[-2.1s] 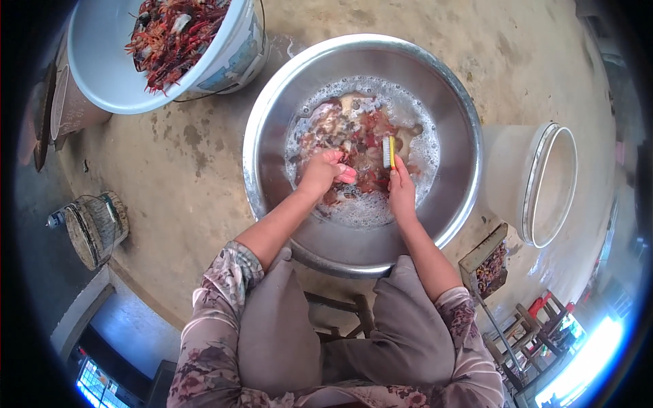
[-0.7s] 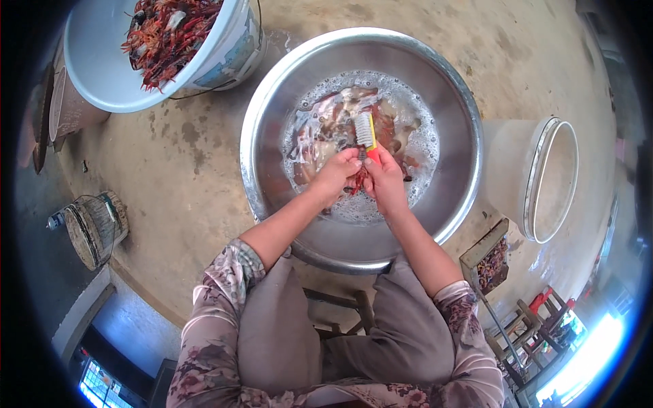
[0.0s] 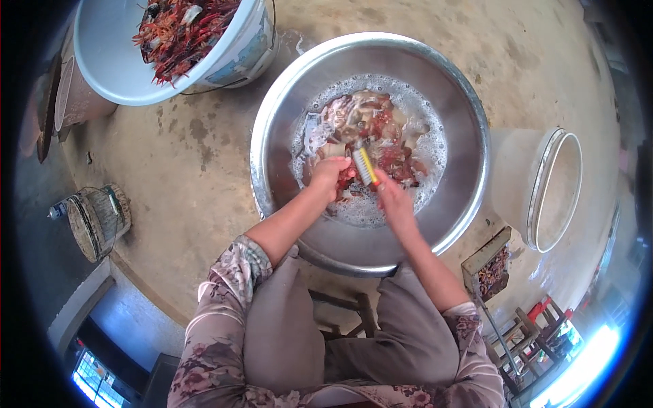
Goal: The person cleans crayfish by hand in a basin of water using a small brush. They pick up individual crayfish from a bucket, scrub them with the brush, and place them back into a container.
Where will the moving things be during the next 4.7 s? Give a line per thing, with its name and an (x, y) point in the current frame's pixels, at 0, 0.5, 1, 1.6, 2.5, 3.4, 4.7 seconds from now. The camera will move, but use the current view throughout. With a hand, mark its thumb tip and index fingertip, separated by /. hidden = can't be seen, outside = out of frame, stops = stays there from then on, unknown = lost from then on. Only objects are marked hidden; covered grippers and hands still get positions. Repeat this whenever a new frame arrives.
yellow and red scrub brush: (366, 169) (362, 155) (355, 158) (367, 168) (365, 112) (387, 143) (355, 173)
red crayfish: (347, 175) (354, 177) (349, 179) (356, 174) (157, 10) stops
red crayfish: hidden hidden hidden hidden hidden (353, 170) (341, 182)
left hand: (349, 163)/(354, 164) (349, 157)/(352, 159) (345, 157)/(347, 160) (360, 181)/(353, 171) (221, 76)/(214, 26) (350, 155)/(354, 159) (345, 160)/(349, 160)
right hand: (379, 184)/(377, 171) (370, 176)/(371, 158) (366, 176)/(365, 163) (377, 187)/(376, 175) (369, 136)/(372, 128) (391, 157)/(392, 149) (368, 180)/(368, 164)

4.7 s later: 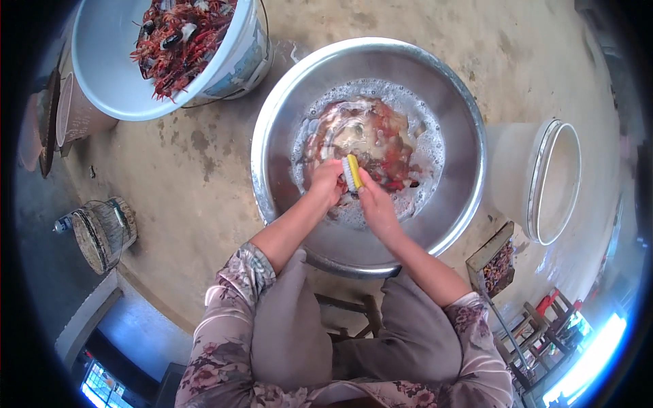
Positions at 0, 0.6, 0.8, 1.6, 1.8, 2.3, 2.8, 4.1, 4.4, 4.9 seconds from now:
yellow and red scrub brush: (353, 174) (384, 141) (354, 170) (371, 148) (371, 140) (356, 161) (355, 172) (357, 174) (354, 166) (387, 162)
red crayfish: (341, 185) (345, 175) (342, 183) (362, 181) (365, 180) (357, 185) (344, 185) (347, 190) (342, 182) (344, 173)
left hand: (343, 163)/(348, 162) (344, 156)/(348, 157) (338, 159)/(342, 158) (366, 177)/(363, 173) (361, 175)/(363, 173) (353, 170)/(353, 168) (346, 166)/(348, 162) (351, 181)/(360, 177) (346, 171)/(354, 166) (347, 168)/(353, 160)
right hand: (366, 181)/(365, 165) (390, 155)/(389, 141) (366, 177)/(363, 163) (369, 170)/(378, 148) (370, 165)/(379, 141) (368, 181)/(366, 167) (368, 183)/(368, 165) (374, 187)/(373, 168) (367, 187)/(366, 171) (390, 177)/(392, 163)

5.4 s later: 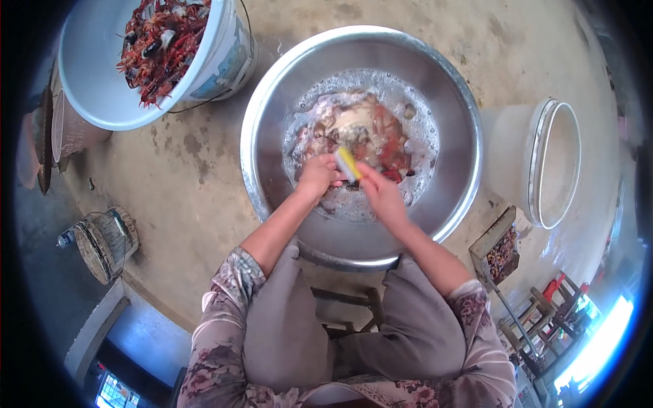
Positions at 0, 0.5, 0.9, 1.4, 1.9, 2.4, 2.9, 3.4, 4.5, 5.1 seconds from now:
yellow and red scrub brush: (348, 166) (362, 140) (350, 137) (379, 133) (339, 171) (367, 141) (345, 173) (385, 104) (379, 151) (360, 152)
red crayfish: (342, 180) (357, 174) (347, 175) (342, 171) (322, 184) (341, 180) (326, 183) (166, 109) (179, 78) (179, 78)
left hand: (339, 176)/(346, 162) (347, 181)/(349, 161) (349, 162)/(359, 157) (339, 159)/(344, 153) (326, 162)/(334, 157) (339, 166)/(344, 163) (340, 172)/(337, 167) (157, 117)/(147, 90) (339, 151)/(348, 151) (355, 168)/(356, 169)
right hand: (366, 185)/(365, 168) (364, 157)/(367, 145) (354, 162)/(363, 138) (380, 152)/(388, 136) (354, 181)/(352, 163) (373, 159)/(372, 147) (367, 182)/(364, 168) (386, 129)/(390, 125) (383, 160)/(386, 142) (374, 169)/(370, 156)

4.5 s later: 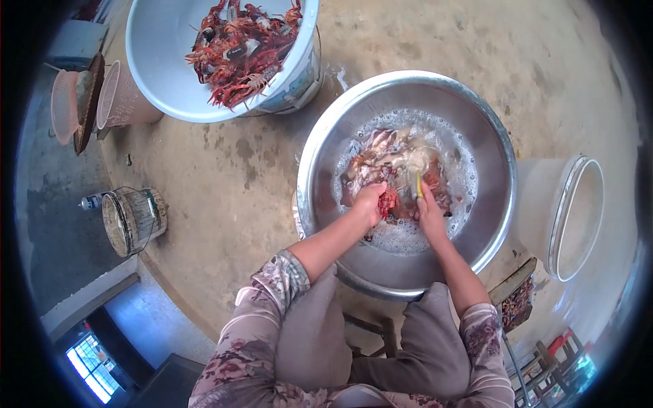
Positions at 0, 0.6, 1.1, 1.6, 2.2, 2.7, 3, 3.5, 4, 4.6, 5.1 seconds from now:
yellow and red scrub brush: (418, 189) (401, 187) (405, 207) (402, 206) (403, 208) (401, 207) (400, 209) (445, 199) (440, 198) (415, 178) (390, 203)
light blue plastic basin: (220, 36) (220, 36) (220, 36) (216, 27) (209, 37) (203, 35) (212, 38) (216, 49) stops
red crayfish: hidden hidden hidden hidden hidden hidden hidden hidden hidden (394, 212) (379, 212)
left hand: (382, 183)/(390, 184) (394, 201)/(395, 202) (216, 121)/(232, 120) (208, 106)/(220, 114) (172, 106)/(188, 110) (176, 103)/(195, 103) (178, 114)/(200, 114) (338, 185)/(339, 180) (386, 217)/(383, 203) (398, 202)/(402, 193) (380, 188)/(388, 191)
right hand: (421, 197)/(426, 181) (411, 205)/(410, 192) (413, 222)/(412, 210) (411, 220)/(410, 207) (409, 220)/(409, 207) (409, 221)/(408, 208) (408, 223)/(407, 209) (440, 214)/(442, 203) (437, 216)/(441, 203) (407, 202)/(418, 184) (403, 212)/(402, 197)

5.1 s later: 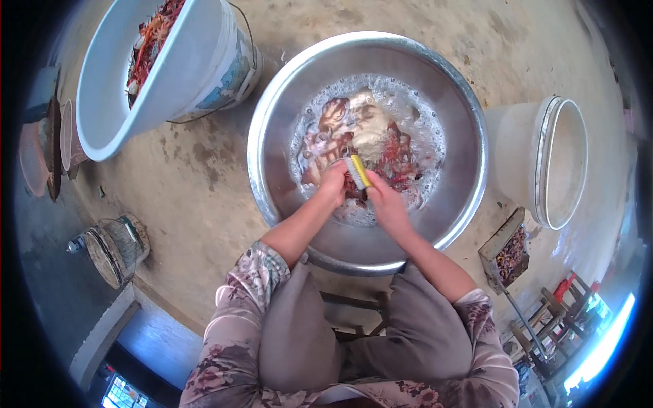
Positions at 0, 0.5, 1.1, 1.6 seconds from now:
yellow and red scrub brush: (359, 173) (353, 173) (348, 179) (365, 150)
red crayfish: (351, 185) (347, 196) (343, 196) (361, 184)
left hand: (347, 159)/(356, 161) (344, 160)/(349, 162) (342, 158)/(343, 156) (353, 162)/(354, 164)

